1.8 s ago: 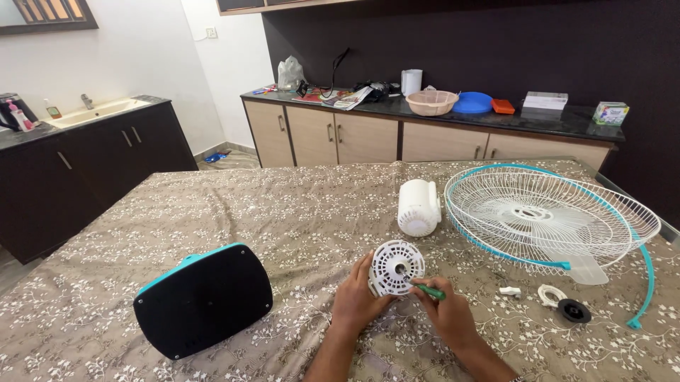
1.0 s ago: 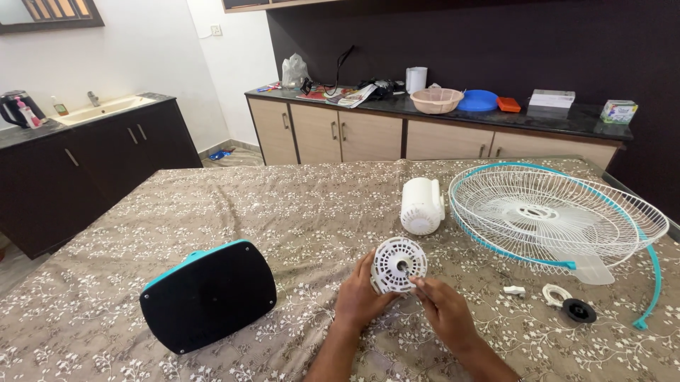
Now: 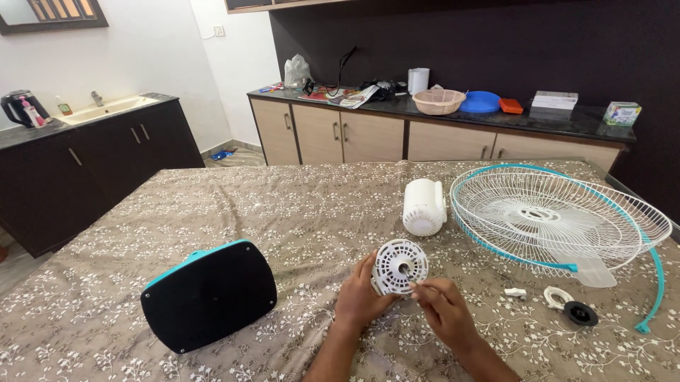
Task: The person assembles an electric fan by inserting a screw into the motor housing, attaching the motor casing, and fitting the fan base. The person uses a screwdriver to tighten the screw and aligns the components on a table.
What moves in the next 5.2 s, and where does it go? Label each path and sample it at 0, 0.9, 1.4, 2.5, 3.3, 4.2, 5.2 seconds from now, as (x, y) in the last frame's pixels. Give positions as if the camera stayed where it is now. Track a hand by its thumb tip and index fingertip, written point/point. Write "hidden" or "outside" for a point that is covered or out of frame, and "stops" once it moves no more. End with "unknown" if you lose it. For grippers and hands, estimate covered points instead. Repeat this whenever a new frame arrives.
green-handled screwdriver: (422, 292) (423, 283) (420, 299) (436, 289) (438, 282) (427, 285) (424, 286)
right hand: (414, 297)/(410, 285) (427, 296)/(424, 272) (412, 303)/(412, 287) (429, 295)/(429, 285) (436, 290)/(441, 272) (427, 293)/(430, 281) (425, 297)/(418, 282)

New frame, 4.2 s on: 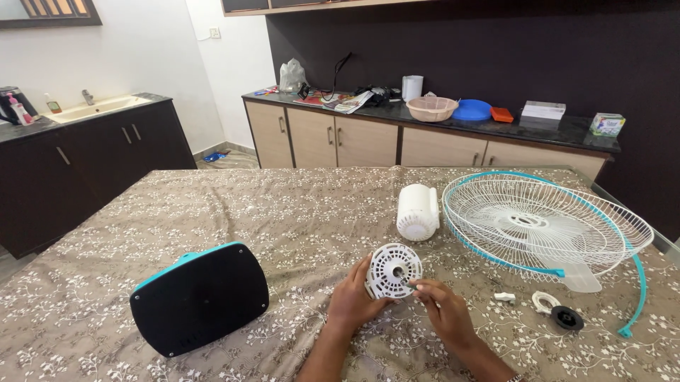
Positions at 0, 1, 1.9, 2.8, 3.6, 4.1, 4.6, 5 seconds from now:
green-handled screwdriver: (419, 289) (416, 290) (416, 290) (413, 289) (478, 275) (496, 289) (488, 292) (482, 291)
right hand: (418, 297)/(422, 285) (417, 301)/(410, 285) (410, 301)/(408, 291) (407, 299)/(409, 280) (471, 274)/(472, 276) (488, 300)/(498, 303) (488, 299)/(487, 293) (488, 304)/(482, 293)

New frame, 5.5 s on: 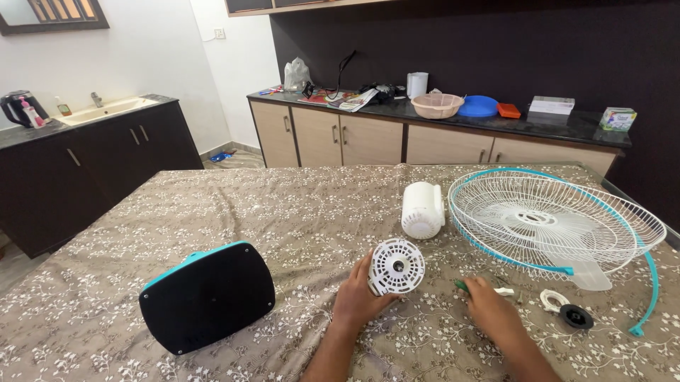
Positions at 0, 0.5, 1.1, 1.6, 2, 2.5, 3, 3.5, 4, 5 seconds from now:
green-handled screwdriver: (462, 285) (449, 286) (440, 287) (456, 284) (446, 282) (438, 312) stops
small metal screw: hidden (430, 276) (427, 281) (440, 276) (432, 276) (415, 273) (382, 271) hidden hidden hidden
right hand: (470, 299)/(466, 285) (435, 283)/(429, 287) (429, 284)/(420, 282) (439, 282)/(436, 280) (437, 286)/(434, 284) (417, 288)/(417, 274) (388, 284)/(385, 273) (393, 283)/(389, 270) (392, 285)/(392, 274) (394, 288)/(395, 278)

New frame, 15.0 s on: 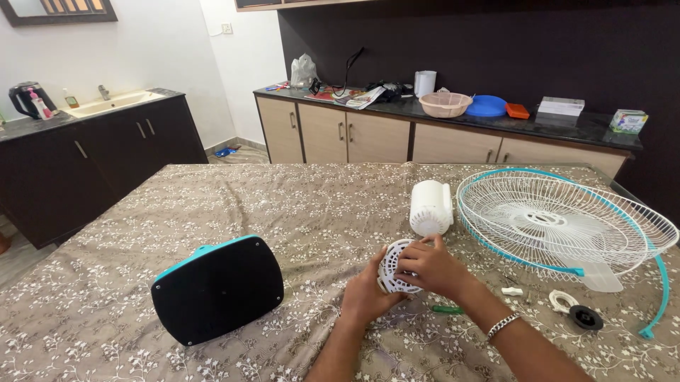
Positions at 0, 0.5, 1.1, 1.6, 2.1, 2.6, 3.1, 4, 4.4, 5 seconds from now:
green-handled screwdriver: (449, 310) (449, 310) (449, 310) (449, 310) (449, 310) (449, 310) (449, 310) (449, 307) (464, 272) (422, 265)
right hand: (398, 278)/(400, 270) (404, 283)/(398, 277) (399, 281)/(401, 272) (401, 281)/(400, 274) (399, 283)/(398, 273) (397, 279)/(397, 269) (397, 273)/(398, 259) (443, 314)/(437, 300) (460, 280)/(468, 270) (415, 278)/(410, 266)

